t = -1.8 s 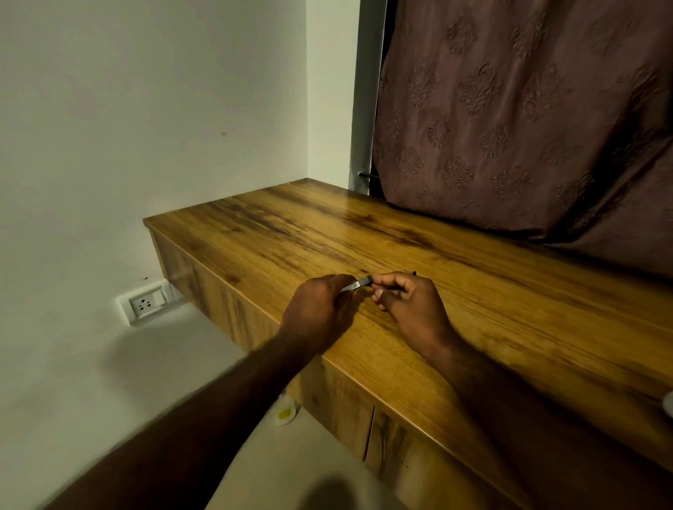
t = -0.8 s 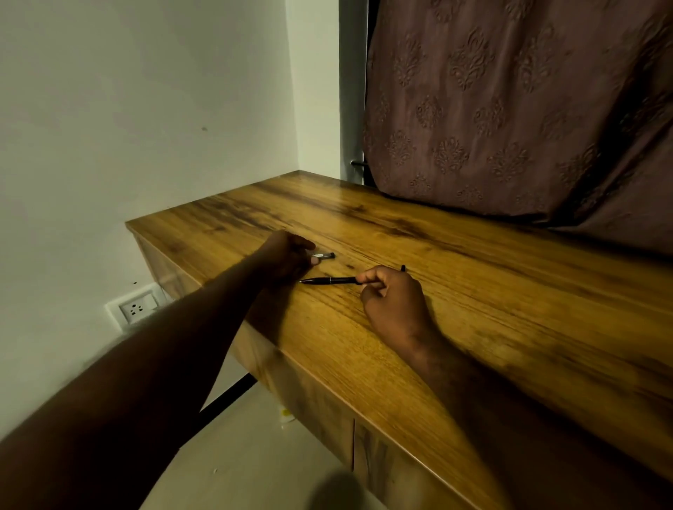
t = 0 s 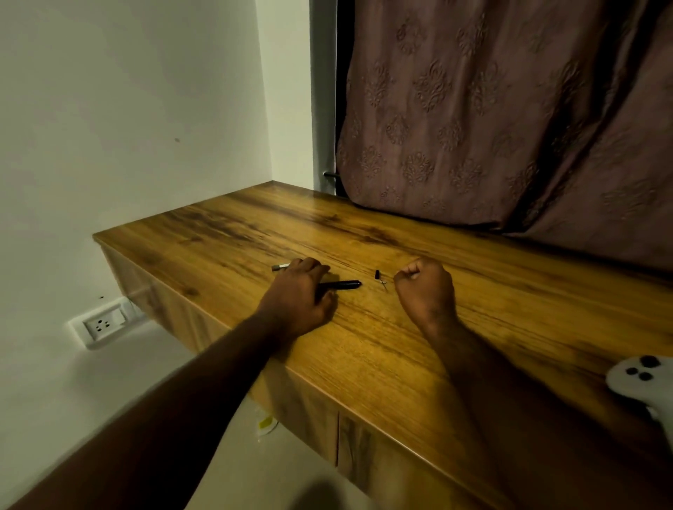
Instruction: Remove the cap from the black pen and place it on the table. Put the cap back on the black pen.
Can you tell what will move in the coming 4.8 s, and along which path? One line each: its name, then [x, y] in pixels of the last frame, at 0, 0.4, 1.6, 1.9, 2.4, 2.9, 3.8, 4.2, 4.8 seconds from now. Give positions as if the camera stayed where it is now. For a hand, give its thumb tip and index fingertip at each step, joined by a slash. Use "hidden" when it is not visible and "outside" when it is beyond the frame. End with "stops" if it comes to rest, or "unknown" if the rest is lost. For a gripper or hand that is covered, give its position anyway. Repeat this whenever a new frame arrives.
black mechanical pen: [325, 286] [325, 286] [315, 265] [318, 271] [323, 273] stops
left hand: [334, 293]/[330, 266] [334, 289]/[331, 275] [319, 271]/[315, 266] [322, 276]/[318, 268] [332, 279]/[323, 273] [331, 278]/[329, 273] stops
right hand: [398, 272]/[398, 278] [376, 281]/[391, 279] [383, 258]/[383, 249] [384, 258]/[379, 259] [367, 266]/[365, 261] [369, 263]/[365, 260] [364, 269]/[361, 265] [363, 268]/[358, 263] [366, 273]/[356, 263]

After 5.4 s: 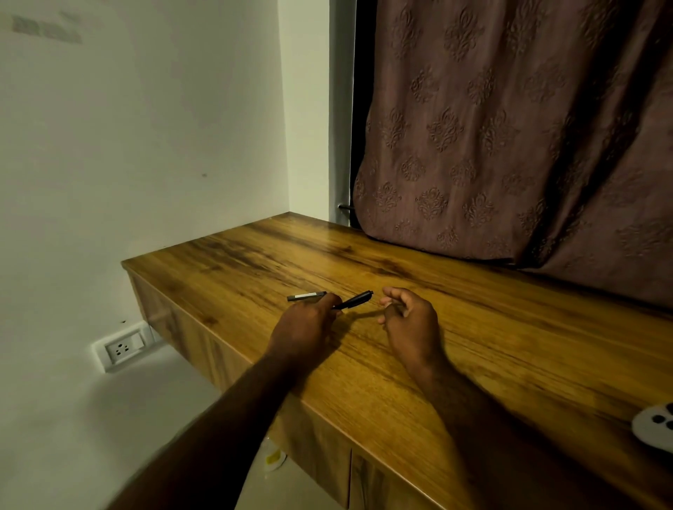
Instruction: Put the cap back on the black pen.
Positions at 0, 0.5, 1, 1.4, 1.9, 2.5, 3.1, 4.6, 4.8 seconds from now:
right hand: [390, 302]/[386, 285] [387, 301]/[386, 282] [382, 304]/[377, 282] [379, 298]/[377, 280] [377, 297]/[374, 284] [383, 292]/[376, 293] [381, 294]/[379, 280] [378, 295]/[373, 283] [406, 288]/[404, 287]

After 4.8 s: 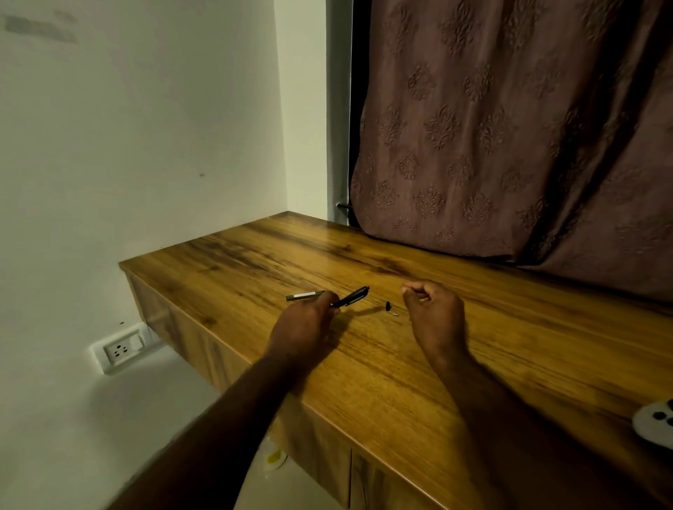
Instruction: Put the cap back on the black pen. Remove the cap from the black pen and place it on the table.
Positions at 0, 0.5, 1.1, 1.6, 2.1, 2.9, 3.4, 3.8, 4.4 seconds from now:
small black pen cap: [388, 306] [388, 306] [388, 306] [388, 306] [375, 299] [373, 304] [374, 301] [373, 301] [388, 306]
right hand: [405, 287]/[404, 285] [396, 312]/[395, 306] [387, 311]/[392, 314] [398, 301]/[397, 301] [378, 301]/[374, 293] [377, 303]/[371, 300] [378, 301]/[373, 296] [376, 296]/[374, 302] [404, 297]/[405, 295]

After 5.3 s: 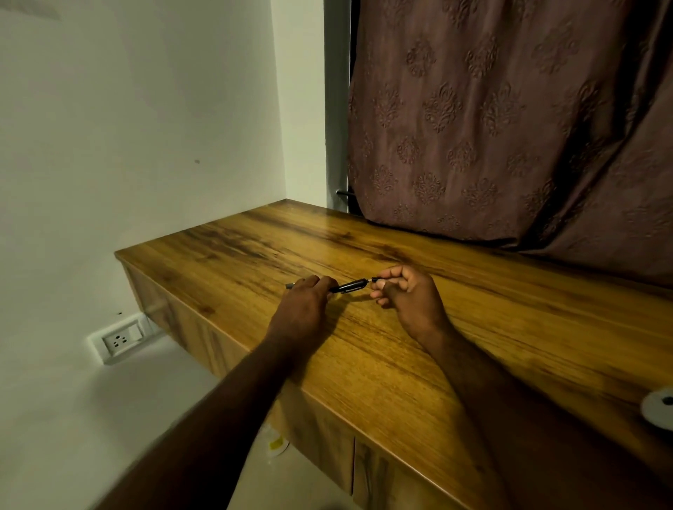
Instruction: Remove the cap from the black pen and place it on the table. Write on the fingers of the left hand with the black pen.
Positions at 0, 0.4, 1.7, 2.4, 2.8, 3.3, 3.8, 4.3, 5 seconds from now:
black mechanical pen: [335, 290] [336, 291] [337, 292] [350, 290] [369, 273] [372, 260] [396, 254] [391, 258] [405, 246]
small black pen cap: [375, 280] [373, 282] [373, 283] [384, 278] [400, 246] [405, 231] [436, 225] [430, 229] [447, 216]
left hand: [346, 288]/[339, 289] [347, 289]/[339, 290] [346, 289]/[343, 291] [342, 292]/[340, 296] [344, 301]/[347, 301] [340, 296]/[340, 289] [337, 293]/[345, 291] [341, 293]/[349, 292] [339, 301]/[345, 278]
right hand: [380, 282]/[379, 276] [382, 284]/[376, 278] [376, 281]/[374, 285] [383, 278]/[380, 276] [382, 257]/[369, 262] [411, 219]/[372, 249] [436, 216]/[402, 243] [429, 219]/[400, 247] [446, 209]/[414, 237]

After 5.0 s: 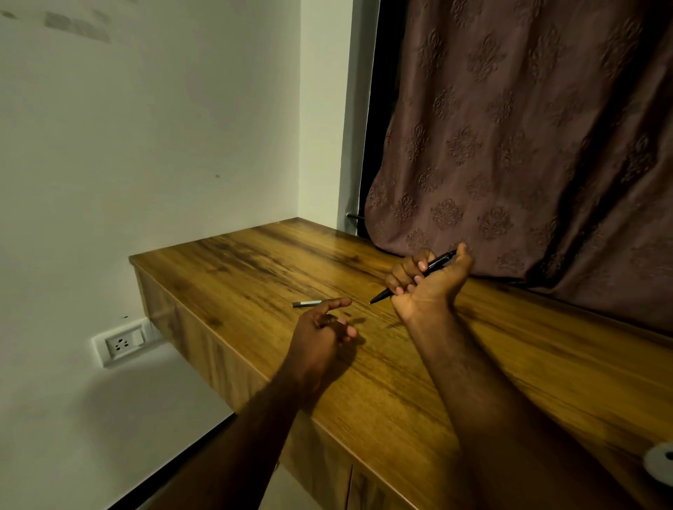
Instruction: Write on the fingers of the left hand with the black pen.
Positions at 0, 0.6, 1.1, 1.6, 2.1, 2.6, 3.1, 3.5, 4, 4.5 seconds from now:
left hand: [345, 325]/[353, 302] [345, 328]/[351, 304] [344, 332]/[359, 310] stops
right hand: [456, 244]/[423, 269] [457, 237]/[423, 262] [453, 239]/[417, 263] [450, 240]/[417, 263] [446, 237]/[415, 261] [446, 238]/[417, 263] stops

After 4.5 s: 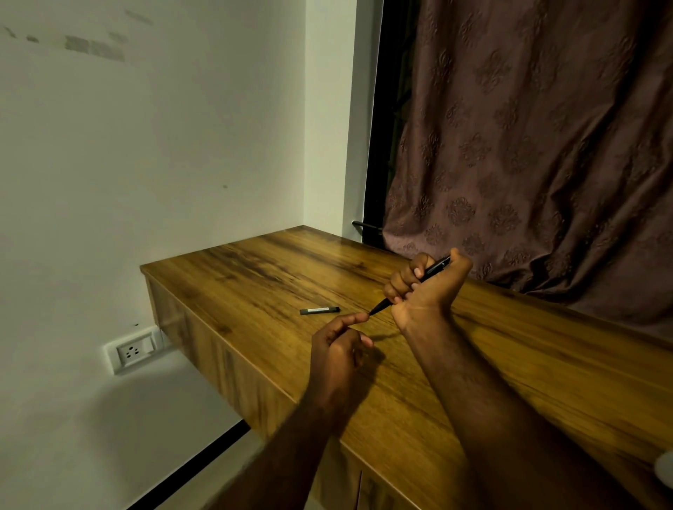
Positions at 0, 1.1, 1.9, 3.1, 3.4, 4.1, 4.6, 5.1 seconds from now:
black mechanical pen: [411, 285] [380, 301] [403, 278] [400, 267] [403, 269] [400, 275] stops
small black pen cap: [450, 258] [418, 264] [436, 248] [435, 235] [441, 241] [437, 250] stops
left hand: [356, 337]/[369, 318] [356, 321]/[370, 329] [372, 337]/[364, 307] [360, 335]/[359, 304] [361, 336]/[357, 303] [365, 333]/[345, 296] stops
right hand: [448, 250]/[420, 275] [381, 276]/[413, 252] [403, 266]/[432, 241] [402, 253]/[431, 228] [406, 254]/[438, 234] [406, 260]/[435, 243] stops

